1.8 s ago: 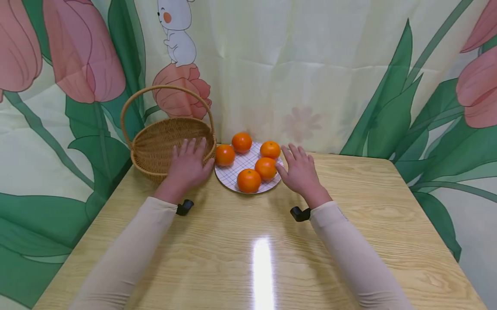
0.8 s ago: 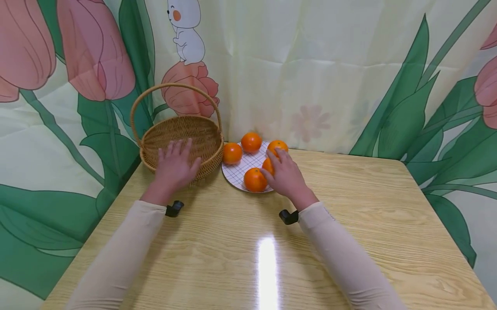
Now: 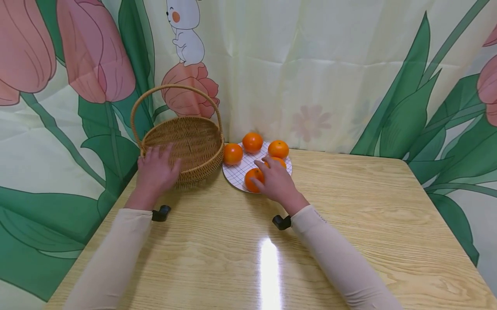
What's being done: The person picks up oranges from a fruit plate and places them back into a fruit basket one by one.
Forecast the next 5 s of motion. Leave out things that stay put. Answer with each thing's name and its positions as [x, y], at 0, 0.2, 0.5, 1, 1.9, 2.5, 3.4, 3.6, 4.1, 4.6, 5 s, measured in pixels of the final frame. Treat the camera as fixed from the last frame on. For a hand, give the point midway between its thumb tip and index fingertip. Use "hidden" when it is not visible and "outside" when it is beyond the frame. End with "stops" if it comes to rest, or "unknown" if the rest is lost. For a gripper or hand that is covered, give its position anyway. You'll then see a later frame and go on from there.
orange: [256, 180] [256, 180] [256, 180] [255, 179] [251, 172] [245, 162] [230, 144] [225, 141] [209, 142] [201, 146] [196, 152]
left hand: [177, 151] [171, 151] [163, 151] [151, 153] [148, 154] [148, 157] [149, 159] stops
right hand: [256, 171] [253, 173] [251, 175] [249, 178] [248, 173] [242, 161] [225, 145] [219, 143] [205, 143] [198, 148] [194, 154]

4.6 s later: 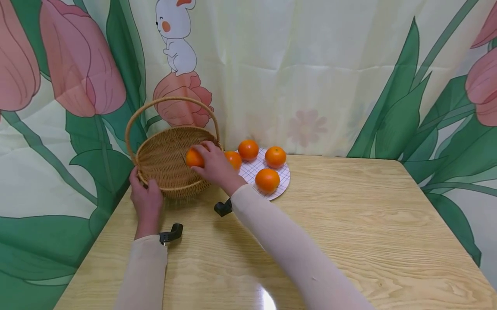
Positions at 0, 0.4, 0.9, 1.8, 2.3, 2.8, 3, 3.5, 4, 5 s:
orange: [196, 158] [190, 164] [192, 170] [189, 175] [170, 174] stops
orange: [267, 180] [267, 180] [267, 180] [267, 180] [267, 180] [267, 180] [267, 180] [267, 180] [265, 185] [253, 182]
right hand: [193, 157] [188, 164] [189, 170] [195, 164] [212, 162] [229, 165] [236, 167] [249, 172] [258, 177] [253, 177]

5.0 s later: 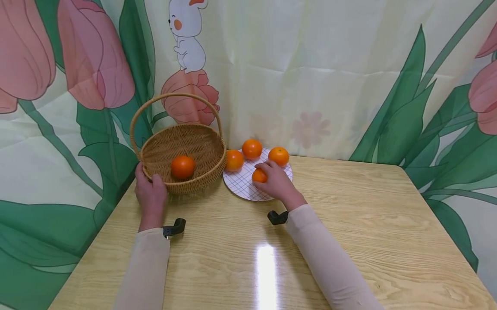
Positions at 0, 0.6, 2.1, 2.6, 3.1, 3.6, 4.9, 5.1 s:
orange: [262, 177] [250, 165] [212, 148] [201, 152] [195, 157] [192, 163] [194, 167] [194, 167]
right hand: [256, 175] [245, 163] [208, 145] [197, 150] [192, 157] [190, 163] [206, 154] [212, 153]

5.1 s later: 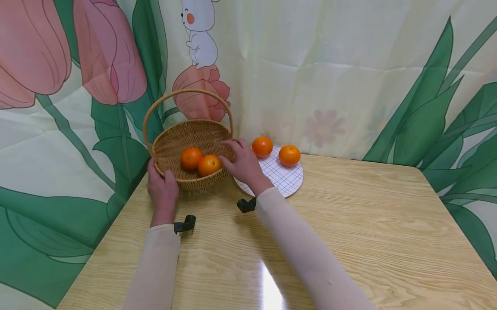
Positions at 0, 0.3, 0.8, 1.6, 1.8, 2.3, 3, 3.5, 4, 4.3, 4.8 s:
orange: [245, 156] [245, 156] [245, 156] [244, 156] [244, 156] [243, 157] [248, 160] [251, 161] [254, 158] [256, 155] [254, 151]
right hand: [223, 151] [231, 150] [239, 151] [241, 156] [240, 156] [240, 157] [248, 160] [252, 161] [254, 158] [256, 155] [254, 150]

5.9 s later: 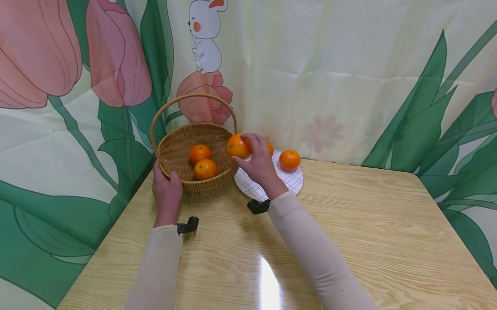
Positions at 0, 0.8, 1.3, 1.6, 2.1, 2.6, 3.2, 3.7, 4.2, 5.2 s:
orange: [239, 146] [227, 147] [223, 149] [221, 151] [220, 156] [215, 166] stops
right hand: [239, 147] [227, 147] [222, 149] [219, 151] [219, 156] [222, 156] [229, 153] [246, 149] [259, 151] [279, 152]

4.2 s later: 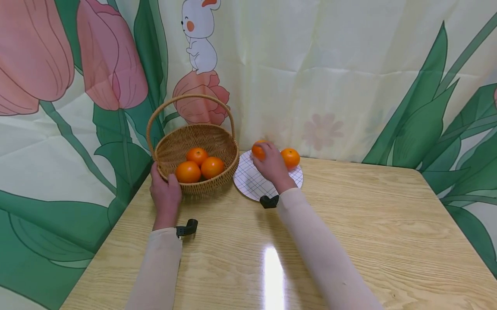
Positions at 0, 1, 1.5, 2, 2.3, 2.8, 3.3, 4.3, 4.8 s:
orange: [290, 158] [290, 158] [288, 157] [287, 157] [287, 158] [283, 157] [277, 155] [261, 150] [250, 148]
right hand: [256, 151] [277, 151] [284, 152] [285, 155] [286, 156] [282, 155] [277, 153] [259, 148] [248, 146]

